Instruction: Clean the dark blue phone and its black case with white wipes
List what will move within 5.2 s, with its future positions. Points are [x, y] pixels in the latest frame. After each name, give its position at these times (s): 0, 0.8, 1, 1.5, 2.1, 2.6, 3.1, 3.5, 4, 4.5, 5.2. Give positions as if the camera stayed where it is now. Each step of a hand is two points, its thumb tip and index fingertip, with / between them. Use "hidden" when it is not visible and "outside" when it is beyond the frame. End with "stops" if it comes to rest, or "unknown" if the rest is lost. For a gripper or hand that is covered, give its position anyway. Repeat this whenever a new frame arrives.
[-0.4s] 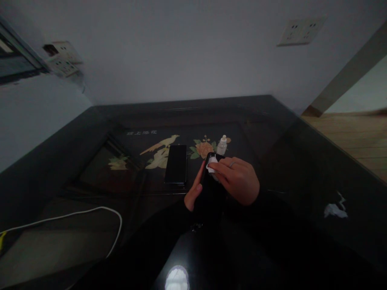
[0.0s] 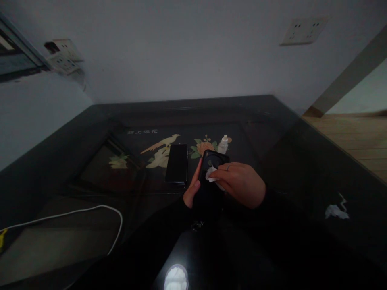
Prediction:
white wipe: [211, 174] [220, 163] [217, 172] [217, 174] [220, 169] [215, 162] [211, 168] [214, 168] [211, 171] [217, 159] [217, 161]
left hand: [200, 179]/[203, 158] [202, 184]/[201, 160] [200, 183]/[200, 160] [201, 183]/[201, 159] [204, 186]/[205, 162] [202, 185]/[206, 162] [199, 182]/[204, 159] [201, 185]/[205, 163] [202, 185]/[205, 163] [200, 181]/[202, 160] [199, 180]/[202, 159]
right hand: [216, 178]/[211, 178] [224, 167]/[221, 168] [217, 172]/[218, 174] [215, 173]/[216, 177] [216, 164]/[221, 173] [217, 165]/[210, 163] [216, 170]/[207, 168] [215, 167]/[209, 167] [213, 171]/[206, 171] [220, 163]/[213, 160] [220, 165]/[212, 164]

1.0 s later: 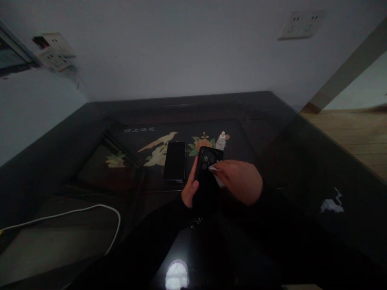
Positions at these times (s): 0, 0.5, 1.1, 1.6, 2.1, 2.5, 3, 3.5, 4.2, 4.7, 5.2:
white wipe: [215, 169] [215, 171] [217, 166] [212, 159] [209, 165] [211, 165] [208, 168] [214, 156] [214, 158] [212, 163] [215, 160]
right hand: [215, 169]/[216, 171] [213, 170]/[214, 174] [214, 161]/[218, 170] [215, 162]/[208, 160] [213, 167]/[205, 165] [213, 164]/[206, 164] [211, 168]/[203, 168] [217, 160]/[210, 157] [217, 162]/[210, 161] [216, 166]/[210, 166] [220, 162]/[213, 162]

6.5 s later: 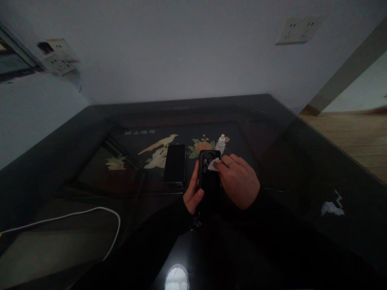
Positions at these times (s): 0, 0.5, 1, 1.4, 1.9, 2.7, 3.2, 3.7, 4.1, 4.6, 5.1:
white wipe: [213, 165] [209, 171] [214, 160] [210, 165] [209, 166] [230, 150] [209, 159] [207, 168] [208, 164] [207, 168] [239, 151]
left hand: [202, 187]/[199, 162] [201, 186]/[194, 160] [197, 183]/[202, 161] [196, 184]/[202, 161] [197, 183]/[202, 161] [194, 176]/[195, 159] unknown
right hand: [218, 169]/[214, 167] [216, 172]/[211, 173] [218, 162]/[210, 160] [213, 168]/[206, 165] [215, 166]/[208, 164] [232, 143]/[228, 145] [219, 168]/[207, 165] [215, 175]/[203, 175] [214, 178]/[205, 176] [217, 180]/[208, 177] [247, 148]/[246, 146]

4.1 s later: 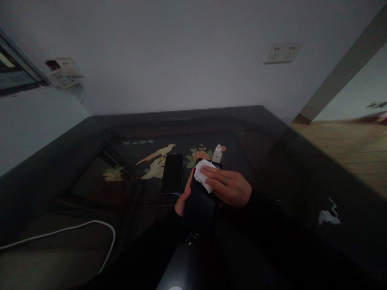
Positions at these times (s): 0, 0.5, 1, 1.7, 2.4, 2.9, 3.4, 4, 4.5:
black phone case: [201, 196] [201, 194] [204, 189] [194, 196] [196, 194] [197, 193] [195, 193] [193, 193] [199, 194]
white wipe: [205, 174] [204, 178] [235, 161] [227, 175] [201, 209] [196, 213] [188, 230] [200, 229] [190, 230]
left hand: [191, 187]/[197, 170] [187, 186]/[194, 168] [191, 183]/[192, 168] [180, 182]/[201, 179] [180, 178]/[199, 173] [182, 179]/[205, 177] unknown
right hand: [211, 188]/[203, 186] [214, 190]/[206, 187] [242, 158]/[241, 156] [235, 174]/[233, 173] [211, 219]/[199, 216] [206, 227]/[196, 224] [202, 231]/[190, 227] [215, 232]/[202, 229] [202, 237]/[190, 232]

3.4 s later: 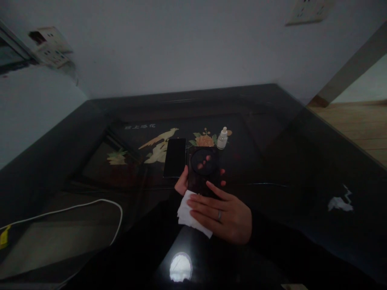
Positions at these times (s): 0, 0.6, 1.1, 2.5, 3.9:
black phone case: [199, 177] [197, 177] [202, 178] [198, 178] [204, 183]
white wipe: [192, 213] [204, 212] [193, 213] [208, 195] [208, 204]
right hand: [205, 214]/[194, 210] [219, 216]/[206, 212] [205, 220]/[193, 214] [221, 217]/[206, 200] [218, 213]/[210, 210]

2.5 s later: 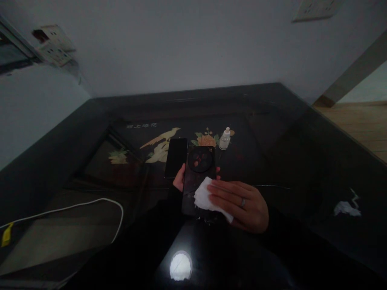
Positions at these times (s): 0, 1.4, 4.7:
black phone case: [200, 180] [206, 185] [207, 193]
white wipe: [209, 197] [209, 207] [226, 174]
left hand: [186, 164]/[212, 163] [192, 167]/[221, 171] [199, 171]/[213, 166]
right hand: [223, 221]/[208, 202] [220, 216]/[211, 213] [236, 193]/[225, 183]

